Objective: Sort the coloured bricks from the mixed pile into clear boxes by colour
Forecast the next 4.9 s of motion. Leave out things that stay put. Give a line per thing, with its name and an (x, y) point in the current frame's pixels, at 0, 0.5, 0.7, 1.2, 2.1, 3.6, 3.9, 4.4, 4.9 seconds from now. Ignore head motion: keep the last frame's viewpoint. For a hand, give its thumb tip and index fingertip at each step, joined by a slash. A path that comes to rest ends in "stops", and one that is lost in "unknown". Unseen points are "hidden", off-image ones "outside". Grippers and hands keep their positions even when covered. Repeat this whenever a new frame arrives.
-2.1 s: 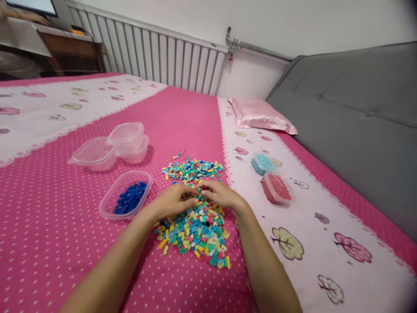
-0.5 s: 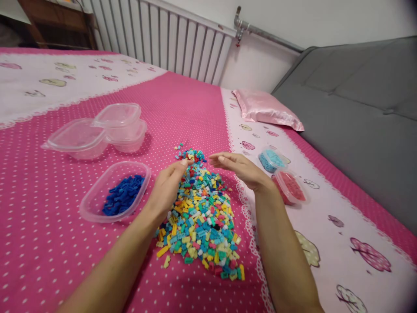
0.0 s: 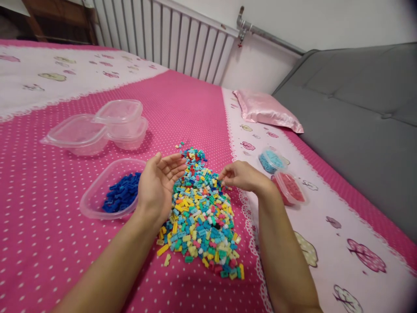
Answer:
handful of dark blue bricks: hidden (218, 180) (221, 166) (213, 156) (183, 180) (190, 186) (191, 184) (174, 173) (175, 174)
dark blue brick: hidden hidden hidden hidden hidden (208, 158) (192, 182) hidden hidden
left hand: (162, 154)/(180, 157) (161, 158)/(180, 157) (162, 157)/(183, 156) (171, 156)/(198, 163) (162, 159)/(187, 159) (171, 162)/(196, 163) (168, 161)/(195, 164) (143, 154)/(174, 149) (144, 154)/(173, 149)
right hand: (225, 182)/(219, 181) (224, 186)/(218, 182) (222, 170)/(219, 166) (212, 162)/(210, 153) (229, 190)/(221, 192) (212, 161)/(208, 158) (211, 159)/(206, 152) (193, 184)/(190, 181) (199, 180)/(197, 180)

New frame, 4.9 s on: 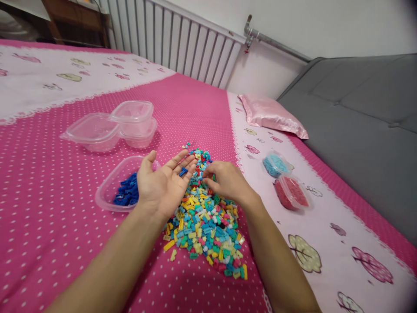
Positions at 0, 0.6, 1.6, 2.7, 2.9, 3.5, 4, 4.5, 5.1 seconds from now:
handful of dark blue bricks: (183, 172) (199, 183) (196, 181) (195, 182) (197, 183) (193, 182) (186, 178) stops
dark blue brick: hidden hidden hidden (220, 164) (226, 149) (189, 182) hidden hidden hidden
left hand: (156, 151)/(182, 148) (177, 159)/(203, 164) (173, 160)/(198, 163) (173, 161)/(198, 163) (176, 162)/(199, 164) (175, 162)/(196, 163) (165, 160)/(185, 156) stops
right hand: (206, 179)/(203, 180) (231, 149)/(225, 146) (224, 171)/(218, 169) (221, 166)/(219, 165) (229, 152)/(225, 150) (220, 160)/(212, 150) (224, 191)/(210, 196) (214, 175)/(205, 169) (214, 177)/(211, 173)

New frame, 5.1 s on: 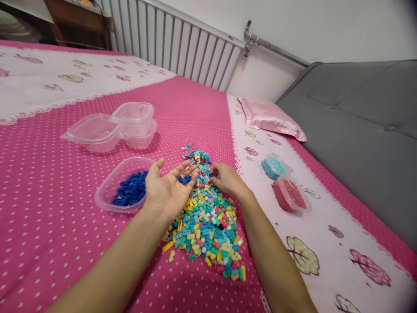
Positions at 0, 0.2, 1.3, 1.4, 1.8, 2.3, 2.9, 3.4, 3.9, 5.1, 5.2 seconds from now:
handful of dark blue bricks: (184, 180) (184, 180) (187, 181) (188, 181) (193, 183) (193, 183) (186, 180) (186, 180) (187, 181) (190, 182) (190, 183)
dark blue brick: hidden hidden (218, 155) (220, 152) (224, 146) hidden hidden hidden hidden hidden hidden
dark blue brick: hidden hidden hidden hidden hidden hidden hidden hidden (218, 164) (208, 155) (203, 158)
left hand: (166, 161)/(186, 160) (166, 161)/(185, 160) (169, 163)/(189, 161) (170, 162)/(190, 162) (175, 162)/(197, 165) (177, 163)/(196, 163) (167, 162)/(188, 159) (167, 162)/(190, 161) (168, 161)/(192, 162) (171, 162)/(196, 164) (171, 162)/(195, 164)
right hand: (213, 178)/(210, 174) (214, 179)/(208, 174) (217, 157)/(217, 155) (219, 155)/(219, 152) (225, 150)/(223, 145) (221, 154)/(217, 147) (221, 189)/(216, 184) (223, 185)/(220, 183) (221, 166)/(218, 164) (214, 158)/(211, 156) (212, 159)/(208, 157)

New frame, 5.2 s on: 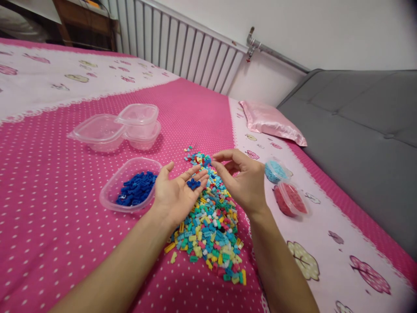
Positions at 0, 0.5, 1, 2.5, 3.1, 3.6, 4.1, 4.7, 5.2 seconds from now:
right hand: (217, 162)/(213, 160) (223, 179)/(216, 178) (220, 189)/(213, 185) (220, 165)/(219, 156) (223, 160)/(219, 155) (216, 179)/(210, 174) (217, 177)/(213, 176) (232, 152)/(228, 149) (230, 152)/(228, 149)

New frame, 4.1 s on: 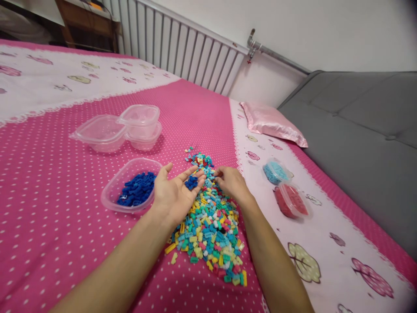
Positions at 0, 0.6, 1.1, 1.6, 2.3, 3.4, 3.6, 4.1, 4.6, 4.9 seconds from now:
handful of dark blue bricks: (191, 183) (192, 183) (192, 184) (195, 184) (151, 163) hidden hidden hidden hidden hidden
dark blue brick: hidden (227, 150) (226, 149) (213, 155) hidden hidden hidden hidden hidden hidden
left hand: (175, 166)/(195, 165) (174, 166)/(196, 166) (175, 165)/(196, 166) (179, 167)/(198, 166) (150, 147)/(155, 145) outside outside outside outside outside
right hand: (218, 178)/(214, 177) (232, 153)/(229, 150) (231, 153)/(229, 150) (218, 159)/(215, 156) (248, 202)/(248, 195) (267, 245)/(259, 234) (267, 246)/(259, 234) (293, 274)/(292, 252) (346, 309)/(345, 288) (345, 309)/(346, 289)

